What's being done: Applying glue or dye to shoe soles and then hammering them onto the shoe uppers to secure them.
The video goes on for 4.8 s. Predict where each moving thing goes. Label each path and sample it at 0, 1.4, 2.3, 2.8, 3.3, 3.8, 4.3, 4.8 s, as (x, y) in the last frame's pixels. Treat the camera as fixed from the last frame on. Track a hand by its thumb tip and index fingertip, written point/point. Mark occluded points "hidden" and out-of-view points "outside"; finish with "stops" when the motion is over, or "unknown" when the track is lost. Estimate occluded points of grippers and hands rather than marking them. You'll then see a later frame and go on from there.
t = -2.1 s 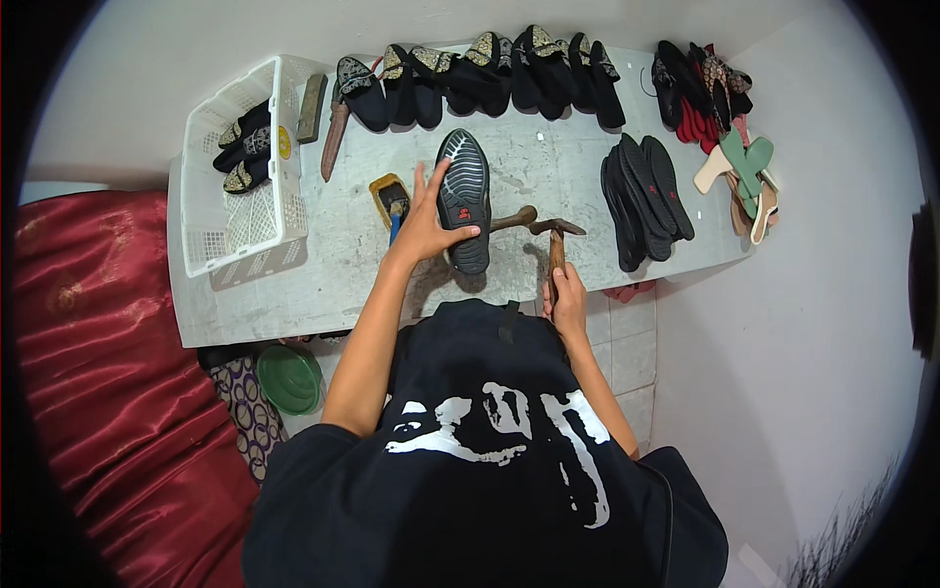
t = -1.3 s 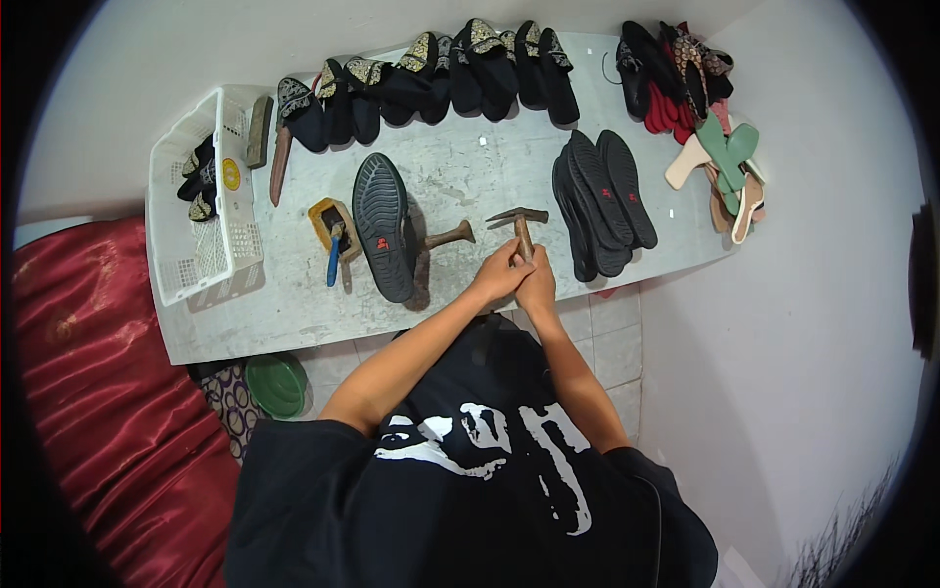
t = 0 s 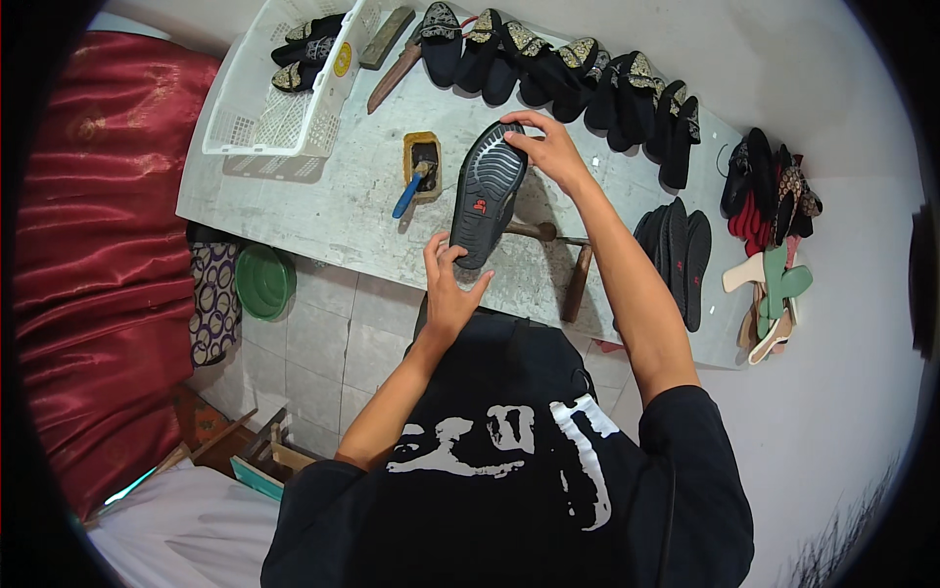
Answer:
black loafer with gold sequins and rubber sole: (486, 194) (499, 125) (345, 145) (287, 113) (308, 118) (315, 109) (315, 109) (288, 97)
left hand: (486, 273)/(465, 249) (451, 215)/(433, 184) (265, 170)/(284, 167) (245, 108)/(257, 114) (283, 104)/(289, 110) (285, 103)/(293, 109) (289, 106)/(289, 105) (280, 112)/(283, 95)
right hand: (505, 136)/(501, 124) (570, 73)/(549, 35) (418, 119)/(429, 130) (322, 111)/(336, 104) (330, 131)/(342, 110) (341, 112)/(351, 90) (336, 115)/(346, 93) (282, 151)/(277, 128)

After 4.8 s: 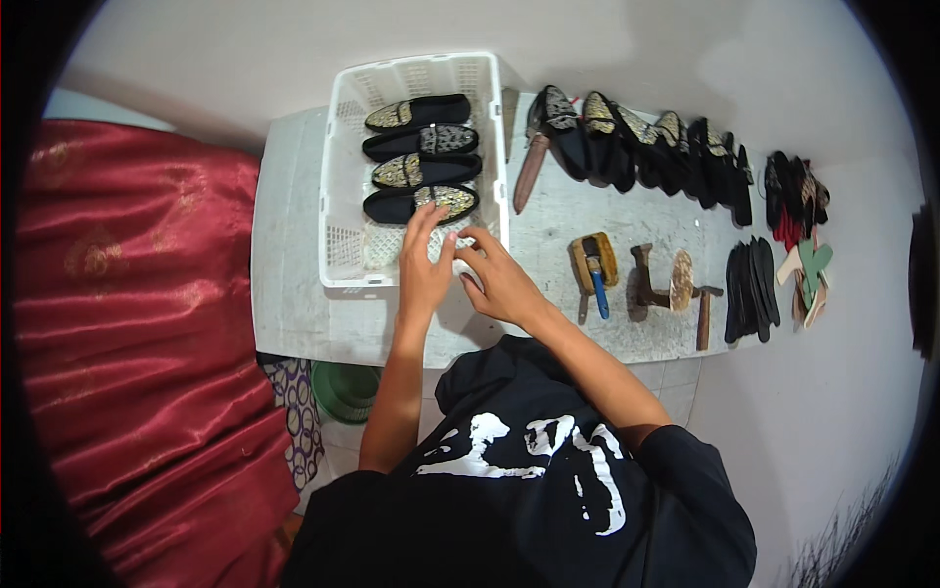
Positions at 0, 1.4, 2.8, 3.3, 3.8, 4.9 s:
black shoe upper with cream underside: (599, 138) (599, 138) (599, 132) (617, 137) (699, 191) (653, 248)
left hand: (450, 232)/(442, 209) (654, 306)/(654, 293) (568, 181)/(576, 189) (582, 178)/(588, 182) (699, 217)/(678, 192) (643, 256)/(629, 237)
right hand: (471, 277)/(460, 253) (669, 300)/(674, 282) (606, 177)/(605, 168) (635, 176)/(632, 170) (718, 224)/(697, 220) (666, 260)/(660, 241)

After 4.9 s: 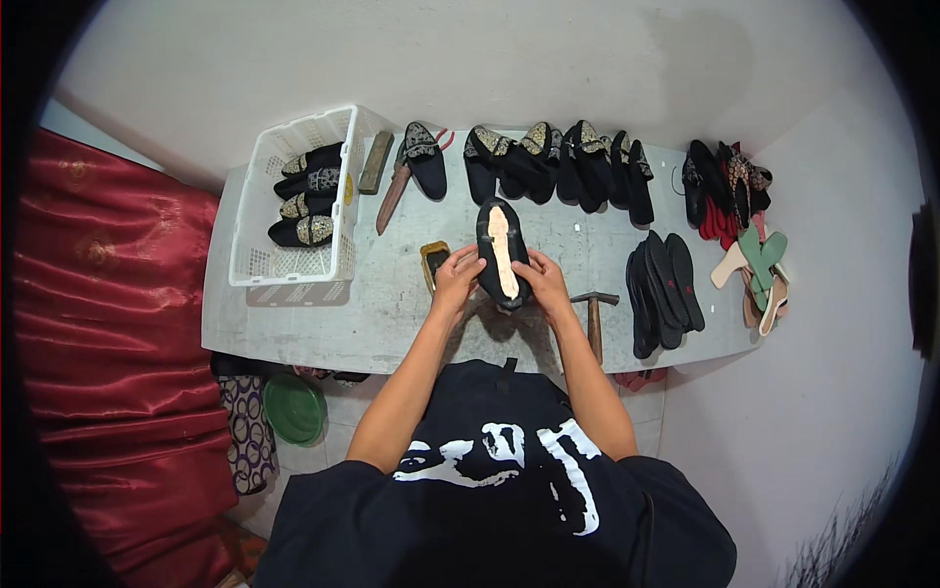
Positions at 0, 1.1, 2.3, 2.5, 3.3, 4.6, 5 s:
left hand: (483, 260)/(477, 246) (492, 290)/(486, 272) (496, 283)/(488, 262) (498, 286)/(489, 268) (507, 289)/(493, 252) (551, 320)/(553, 313) (651, 287)/(656, 282)
right hand: (514, 264)/(519, 249) (520, 297)/(528, 273) (513, 294)/(528, 265) (516, 294)/(528, 265) (525, 297)/(539, 267) (576, 350)/(571, 344) (670, 342)/(668, 337)

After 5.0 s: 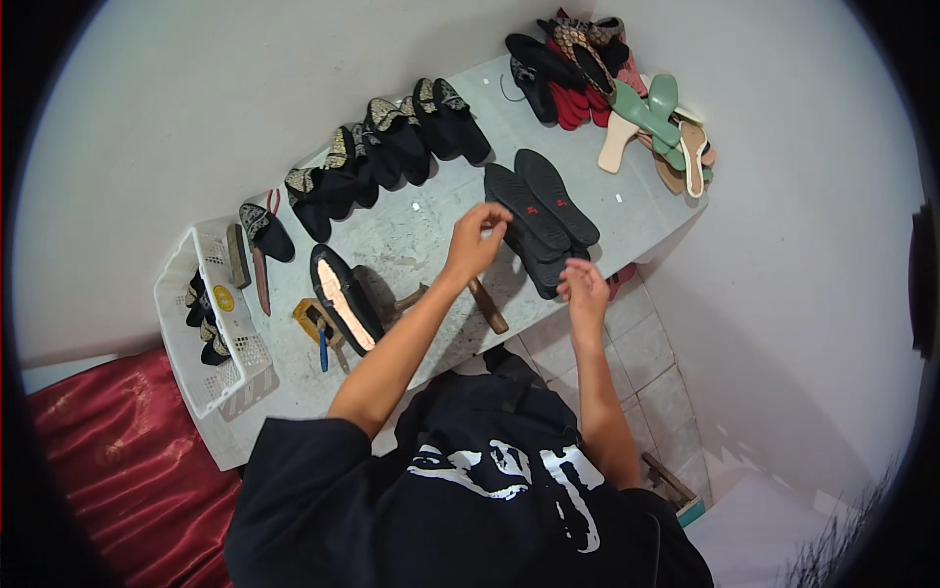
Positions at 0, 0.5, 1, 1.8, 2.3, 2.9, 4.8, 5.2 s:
black rubber sole with red logo: (527, 207) (556, 198) (560, 200) (560, 200) (560, 200) (555, 191) (339, 310) (343, 306)
black rubber sole with red logo: hidden (522, 236) (521, 219) (580, 184) (576, 194) (562, 187) stops
left hand: (504, 228)/(507, 220) (532, 203)/(529, 183) (505, 174)/(490, 154) (555, 143)/(546, 139) (550, 155)/(539, 150) (522, 161)/(523, 141) (340, 234)/(344, 223) (346, 233)/(342, 222)
right hand: (563, 272)/(561, 266) (574, 238)/(582, 220) (540, 254)/(551, 239) (598, 232)/(606, 213) (587, 242)/(590, 225) (569, 241)/(585, 222) (372, 359)/(385, 335) (377, 352)/(392, 330)

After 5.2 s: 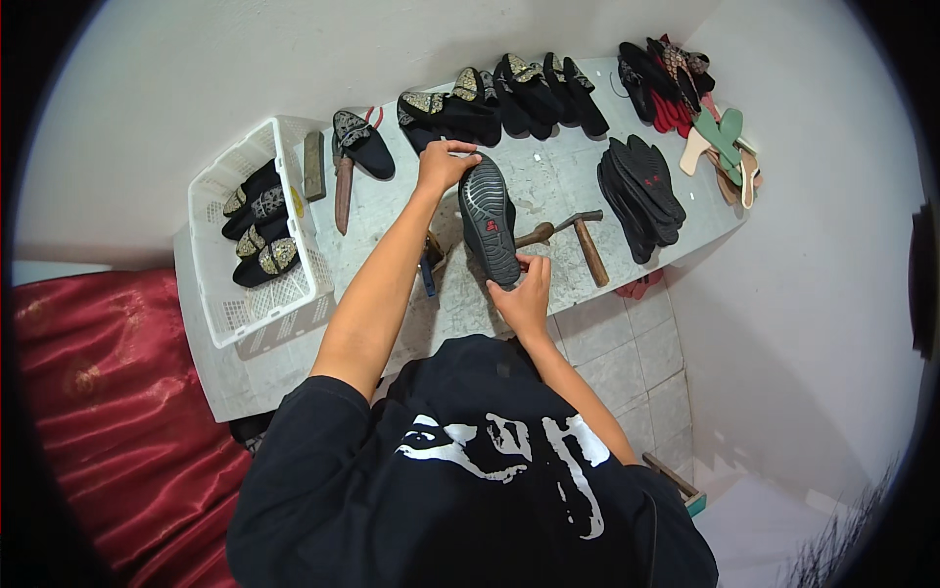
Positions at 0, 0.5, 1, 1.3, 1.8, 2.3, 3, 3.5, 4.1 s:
black rubber sole with red logo: (489, 220) (505, 205) (529, 288) (527, 315) (503, 300) (447, 310) (427, 320) stops
blue-handled glue brush: (427, 273) (427, 273) (427, 273) (427, 273) (427, 273) (427, 273) (415, 242) (429, 257) (424, 254)
left hand: (479, 159)/(472, 149) (470, 154)/(470, 134) (455, 332)/(454, 324) (466, 353)/(464, 340) (450, 317)/(445, 310) (397, 330)/(392, 325) (385, 338)/(379, 334) stops
right hand: (493, 284)/(519, 260) (527, 273)/(540, 243) (585, 272)/(582, 264) (578, 297)/(571, 291) (552, 298)/(540, 279) (498, 303)/(488, 283) (422, 245)/(415, 235) (435, 262)/(429, 253) (430, 256)/(428, 246)

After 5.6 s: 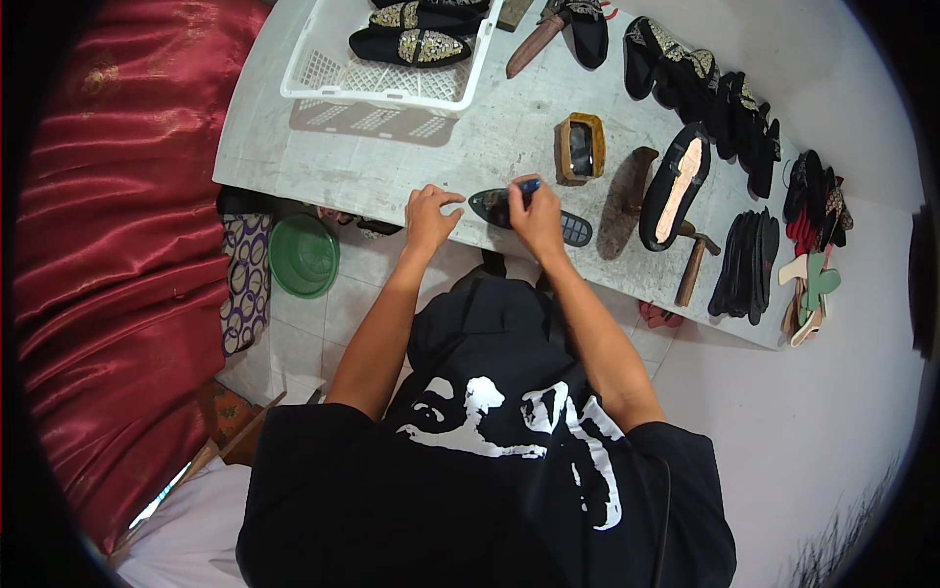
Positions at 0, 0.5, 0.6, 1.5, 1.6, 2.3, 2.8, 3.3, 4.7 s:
blue-handled glue brush: (526, 190) (498, 201) (510, 193) (529, 185) (548, 185) (488, 196) (506, 191) (497, 201) (521, 201)
right hand: (513, 188)/(517, 187) (492, 197)/(499, 188) (497, 194)/(504, 188) (517, 191)/(524, 185) (534, 190)/(542, 186) (483, 203)/(490, 195) (493, 192)/(502, 191) (485, 204)/(495, 199) (506, 201)/(516, 202)

